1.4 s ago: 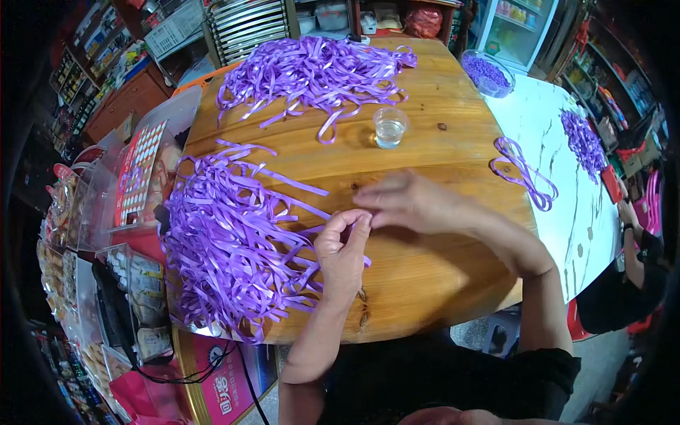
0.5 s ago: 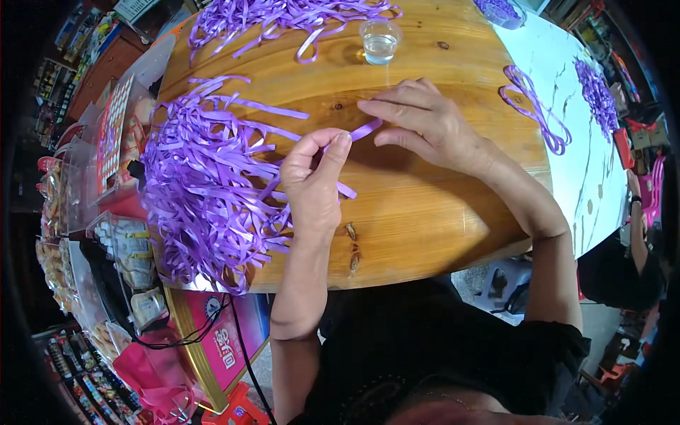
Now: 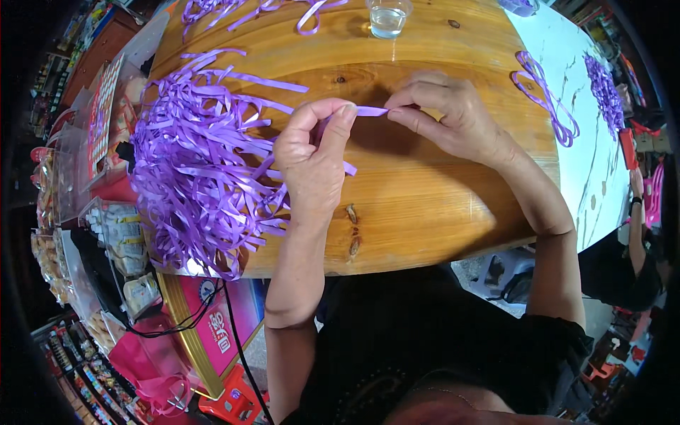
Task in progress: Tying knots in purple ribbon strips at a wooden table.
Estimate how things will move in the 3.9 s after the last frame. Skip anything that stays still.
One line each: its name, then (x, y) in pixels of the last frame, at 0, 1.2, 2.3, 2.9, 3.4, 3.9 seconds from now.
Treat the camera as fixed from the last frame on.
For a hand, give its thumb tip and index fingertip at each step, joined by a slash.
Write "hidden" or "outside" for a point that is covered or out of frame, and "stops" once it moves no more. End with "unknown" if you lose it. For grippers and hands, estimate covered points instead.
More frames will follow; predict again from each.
purple ribbon strip: (359, 110) (368, 112) (388, 126) (378, 118) (385, 116) (384, 120)
left hand: (351, 111)/(345, 104) (382, 118)/(374, 111) (393, 127)/(389, 124) (386, 122)/(380, 118) (378, 129)/(379, 116) (374, 126)/(376, 115)
right hand: (399, 116)/(392, 106) (394, 117)/(386, 103) (408, 119)/(407, 105) (405, 120)/(403, 118) (407, 119)/(398, 112) (406, 129)/(404, 108)

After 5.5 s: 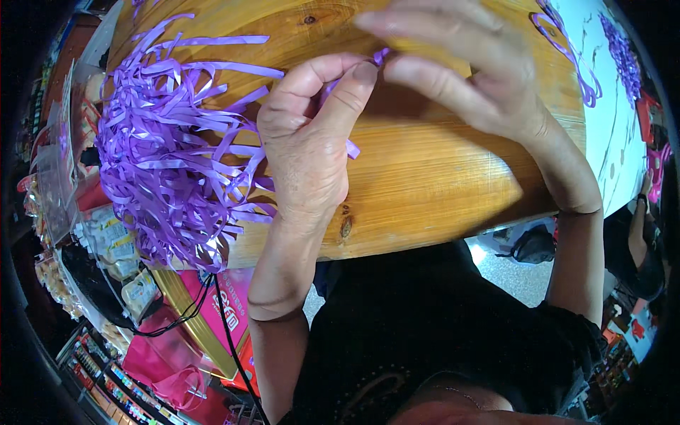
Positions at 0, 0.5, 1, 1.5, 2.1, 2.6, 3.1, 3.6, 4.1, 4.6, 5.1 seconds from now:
purple ribbon strip: (376, 58) (364, 68) (351, 58) (321, 177) (302, 94) (434, 78) (286, 77) (334, 23) (320, 33) (326, 27) (311, 66)
left hand: (362, 71)/(358, 60) (355, 73)/(352, 71) (331, 72)/(329, 69) (133, 202)/(137, 168) (94, 165)/(82, 168) (416, 81)/(420, 77) (404, 57)/(396, 34) (308, 38)/(307, 31) (301, 40)/(301, 37) (302, 41)/(302, 35) (340, 52)/(332, 41)
right hand: (388, 53)/(378, 30) (422, 76)/(408, 53) (387, 79)/(358, 29) (395, 183)/(362, 161) (497, 70)/(481, 59) (479, 77)/(467, 55) (426, 61)/(409, 32) outside outside (367, 1)/outside (390, 62)/(360, 32)

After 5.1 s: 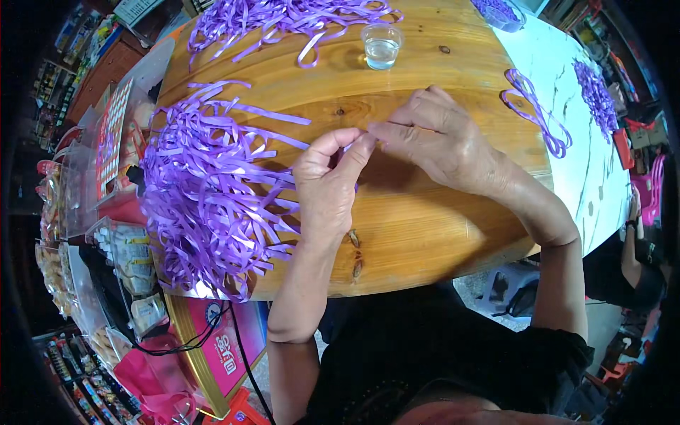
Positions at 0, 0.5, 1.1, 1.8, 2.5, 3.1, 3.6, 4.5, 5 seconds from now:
purple ribbon strip: (351, 147) (371, 129) (360, 181) (385, 137) (365, 129) (382, 135) (385, 141) (383, 142) (392, 141)
left hand: (368, 139)/(364, 131) (358, 134)/(355, 129) (361, 138)/(359, 133) (372, 139)/(369, 128) (356, 142)/(352, 131) (380, 145)/(374, 132) (378, 148)/(379, 139) (387, 145)/(383, 142) (395, 145)/(388, 138)
right hand: (398, 147)/(382, 129) (405, 131)/(395, 112) (391, 150)/(381, 132) (423, 145)/(420, 140) (385, 143)/(375, 134) (399, 140)/(391, 124) (400, 148)/(385, 134) (409, 136)/(413, 124) (410, 144)/(410, 143)

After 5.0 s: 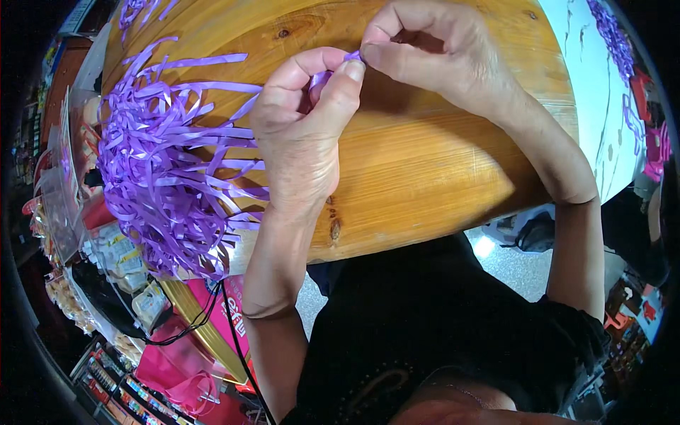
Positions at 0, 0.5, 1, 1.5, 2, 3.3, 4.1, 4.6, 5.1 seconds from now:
purple ribbon strip: (351, 60) (348, 58) (346, 60) (328, 85) (373, 63) (359, 63) (346, 54) (362, 54) (320, 75)
left hand: (356, 65)/(346, 56) (341, 76)/(340, 55) (338, 75)/(338, 58) (353, 81)/(351, 68) (365, 78)/(357, 59) (343, 73)/(335, 62) (311, 64)/(301, 60) (346, 69)/(343, 59) (255, 150)/(248, 135)
right hand: (380, 60)/(380, 59) (372, 64)/(359, 59) (375, 63)/(371, 46) (399, 69)/(395, 57) (392, 39)/(392, 38) (398, 73)/(374, 20) (452, 64)/(449, 31) (420, 38)/(410, 19) outside

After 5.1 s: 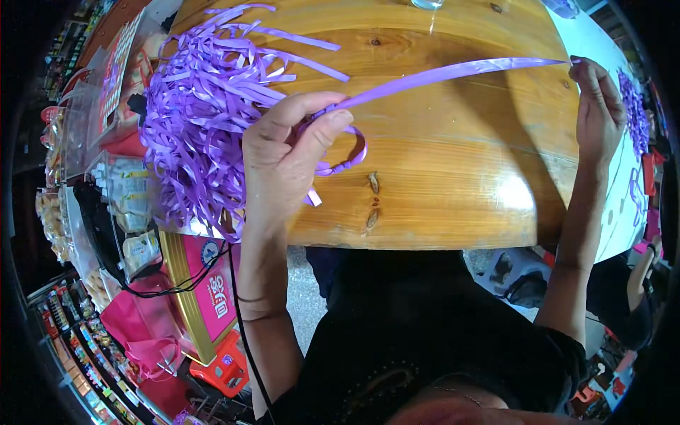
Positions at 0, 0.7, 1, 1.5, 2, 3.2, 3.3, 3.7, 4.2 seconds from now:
purple ribbon strip: (409, 82) (404, 188) (401, 154) (405, 122) (415, 110) (418, 177) (420, 175) (416, 155) (415, 156)
left hand: (345, 117)/(339, 104) (411, 191)/(399, 179) (314, 185)/(308, 173) (205, 195)/(201, 184) (182, 177)/(186, 173) (383, 155)/(389, 143) (389, 156)/(393, 145) (413, 158)/(407, 150) (416, 162)/(408, 153)
right hand: (589, 73)/(581, 57) (430, 195)/(417, 170) (541, 146)/(537, 134) (626, 130)/(622, 112) (635, 139)/(632, 118) (438, 148)/(427, 125) (440, 145)/(430, 121) (435, 157)/(426, 142) (428, 161)/(424, 143)

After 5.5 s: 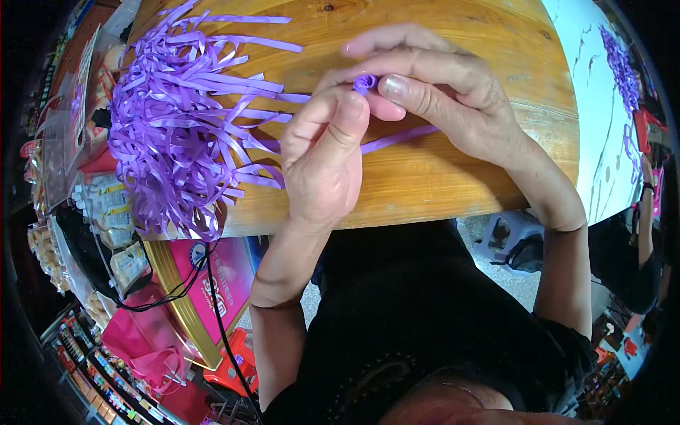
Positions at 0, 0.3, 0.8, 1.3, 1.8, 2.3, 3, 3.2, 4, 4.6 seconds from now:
purple ribbon strip: (388, 139) (389, 140) (387, 146) (389, 94) (392, 78) (423, 69) (407, 75) (408, 77) (402, 86) (403, 91)
left hand: (351, 97)/(390, 112) (364, 106)/(396, 117) (373, 110)/(394, 101) (316, 92)/(313, 81) (297, 78)/(304, 52) (339, 76)/(353, 53) (384, 99)/(387, 82) (393, 101)/(393, 81) (401, 109)/(402, 93) (405, 118)/(404, 106)
right hand: (396, 84)/(361, 68) (398, 110)/(356, 79) (393, 125)/(373, 76) (466, 44)/(450, 24) (501, 8)/outside (477, 61)/(464, 23) (439, 91)/(426, 68) (434, 90)/(420, 70) (430, 100)/(416, 81) (428, 109)/(415, 86)

